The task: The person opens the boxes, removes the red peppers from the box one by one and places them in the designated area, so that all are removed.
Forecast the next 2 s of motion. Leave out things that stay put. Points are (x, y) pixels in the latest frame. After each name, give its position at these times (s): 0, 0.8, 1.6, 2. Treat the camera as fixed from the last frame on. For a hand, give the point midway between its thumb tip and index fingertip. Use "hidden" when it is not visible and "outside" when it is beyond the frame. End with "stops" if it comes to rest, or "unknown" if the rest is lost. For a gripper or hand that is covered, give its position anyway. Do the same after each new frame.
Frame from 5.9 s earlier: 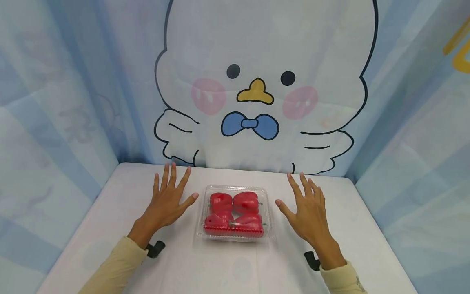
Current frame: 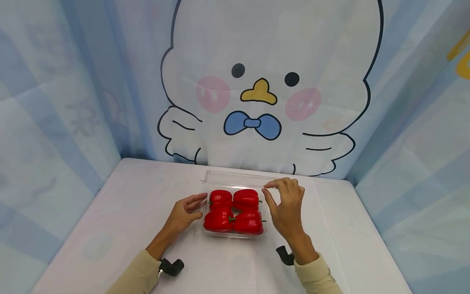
clear plastic clamshell box lid: (238, 177) (239, 170) (239, 161) (236, 159)
right hand: (265, 188) (269, 174) (264, 174) (262, 177)

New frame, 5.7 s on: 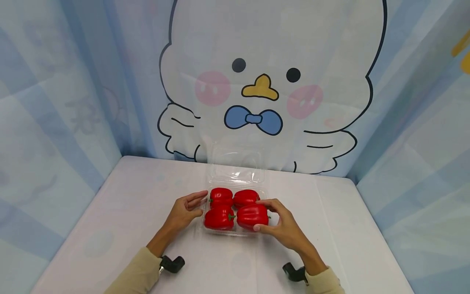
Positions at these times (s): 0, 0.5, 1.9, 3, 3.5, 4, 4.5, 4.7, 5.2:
red bell pepper: (253, 216) (261, 207) (285, 197) stops
right hand: (256, 213) (266, 204) (290, 193) (289, 189) (284, 183) (264, 191) (251, 197) (249, 198) (248, 200)

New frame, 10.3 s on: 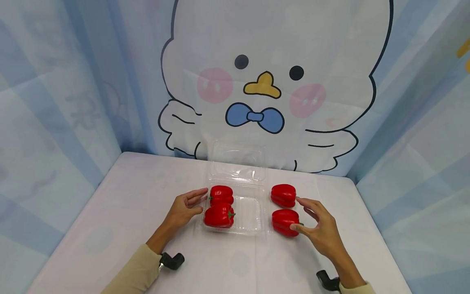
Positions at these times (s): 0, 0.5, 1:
right hand: (294, 210) (285, 204) (254, 210)

